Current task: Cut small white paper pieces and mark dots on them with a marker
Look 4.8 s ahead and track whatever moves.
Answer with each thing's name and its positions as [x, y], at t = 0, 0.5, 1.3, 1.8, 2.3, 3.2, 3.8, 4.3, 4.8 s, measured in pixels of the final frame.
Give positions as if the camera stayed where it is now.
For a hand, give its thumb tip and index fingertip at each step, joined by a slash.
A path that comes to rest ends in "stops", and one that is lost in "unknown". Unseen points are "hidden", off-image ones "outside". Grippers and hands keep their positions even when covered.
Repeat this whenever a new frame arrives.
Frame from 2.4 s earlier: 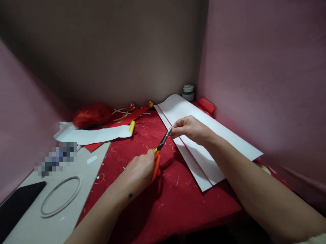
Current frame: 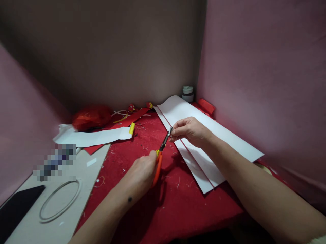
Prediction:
orange and yellow scissors: [160, 153] [161, 154] [160, 150] [160, 151] [159, 152] [142, 137] [130, 138] stops
small white paper piece: [171, 131] [174, 134] [168, 127] [169, 127] [169, 129] [159, 156] [152, 150] [151, 147] [152, 147]
left hand: [158, 165]/[155, 166] [161, 168]/[156, 170] [165, 162]/[159, 167] [169, 163]/[160, 170] [169, 166]/[160, 174] [158, 151]/[153, 148] [152, 143]/[145, 140] stops
right hand: [172, 134]/[173, 134] [175, 136]/[174, 135] [168, 129]/[169, 131] [170, 130]/[171, 130] [169, 132]/[170, 132] [160, 160]/[162, 163] [154, 156]/[154, 153] [152, 148]/[151, 153] [153, 147]/[152, 152]

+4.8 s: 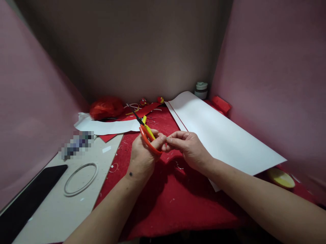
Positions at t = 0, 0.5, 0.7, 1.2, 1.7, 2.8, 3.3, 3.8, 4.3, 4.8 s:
orange and yellow scissors: [145, 129] [145, 128] [145, 126] [145, 125] [148, 125] [150, 127] [160, 129] [152, 127] [166, 139] [168, 141]
small white paper piece: [166, 139] [168, 139] [169, 141] [171, 142] [169, 140] [169, 145] [171, 149] [171, 140] [181, 120] [181, 122]
left hand: [167, 136]/[159, 133] [166, 135]/[158, 133] [168, 137]/[161, 133] [169, 140]/[161, 134] [169, 138]/[163, 136] [170, 140]/[164, 137] [177, 147]/[166, 142] [171, 140]/[163, 140] [167, 151]/[163, 151] [166, 153]/[162, 153]
right hand: [167, 140]/[166, 144] [172, 139]/[168, 146] [172, 144]/[170, 149] [173, 145]/[175, 148] [170, 139]/[172, 148] [172, 142]/[172, 147] [171, 149]/[175, 152] [172, 142]/[173, 144] [183, 122]/[184, 124] [183, 124]/[184, 125]

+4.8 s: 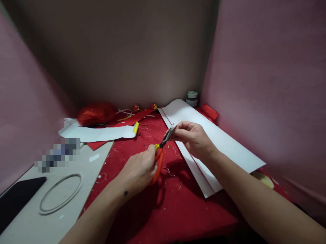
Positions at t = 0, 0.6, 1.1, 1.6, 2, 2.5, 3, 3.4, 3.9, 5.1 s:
orange and yellow scissors: [160, 148] [160, 149] [160, 149] [160, 149] [160, 149] [161, 149] [160, 148] [145, 137] [159, 147] [162, 149]
small white paper piece: [172, 129] [172, 130] [172, 130] [172, 131] [172, 131] [171, 131] [170, 132] [167, 137] [170, 127] [171, 132]
left hand: [158, 161]/[154, 160] [159, 161]/[155, 160] [160, 161]/[155, 161] [158, 160]/[156, 161] [159, 162]/[156, 161] [156, 163]/[157, 161] [162, 159]/[157, 162] [157, 149]/[155, 148] [158, 160]/[155, 160] [157, 162]/[158, 161]
right hand: [174, 131]/[175, 132] [172, 132]/[173, 133] [172, 133]/[174, 134] [172, 133]/[174, 135] [172, 132]/[173, 134] [172, 133]/[173, 134] [171, 132]/[173, 135] [167, 137]/[168, 140] [175, 128]/[175, 130] [171, 134]/[174, 133]

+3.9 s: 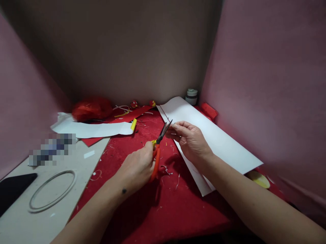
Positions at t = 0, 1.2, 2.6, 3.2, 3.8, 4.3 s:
orange and yellow scissors: [156, 145] [160, 147] [160, 148] [139, 132] [141, 140] hidden
small white paper piece: [169, 125] [169, 129] [170, 130] [163, 134] [156, 141] [154, 145]
left hand: [156, 157]/[153, 158] [155, 160]/[156, 159] [154, 161]/[156, 160] [159, 144]/[155, 143] [155, 142]/[154, 145] unknown
right hand: [174, 125]/[174, 127] [170, 131]/[173, 131] [170, 131]/[172, 132] [166, 134]/[169, 135] [158, 143]/[158, 142] [159, 147]/[156, 148]

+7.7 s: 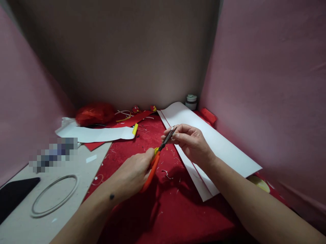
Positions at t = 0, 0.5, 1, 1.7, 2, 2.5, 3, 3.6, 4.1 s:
left hand: [158, 165]/[152, 167] [156, 164]/[151, 166] [158, 164]/[152, 166] [156, 166]/[150, 167] [154, 167]/[151, 168] [152, 167]/[148, 169] [154, 164]/[151, 164] [151, 163]/[145, 167] unknown
right hand: [174, 136]/[177, 137] [174, 136]/[174, 136] [173, 138]/[173, 137] [172, 137]/[172, 138] [173, 138]/[172, 137] [173, 138]/[174, 139] [173, 137]/[176, 138] [173, 140]/[173, 140] [173, 142]/[169, 140]

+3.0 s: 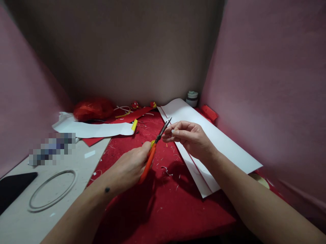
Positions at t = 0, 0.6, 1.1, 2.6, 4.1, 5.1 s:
orange and yellow scissors: [154, 144] [155, 149] hidden hidden [151, 142] [147, 145]
small white paper piece: [173, 131] [173, 134] [173, 136] [173, 135] [172, 132] [165, 138]
right hand: [174, 132]/[177, 134] [174, 136]/[174, 136] [174, 138]/[170, 136] [174, 137]/[176, 137] [173, 133]/[174, 135] [167, 138]/[167, 141]

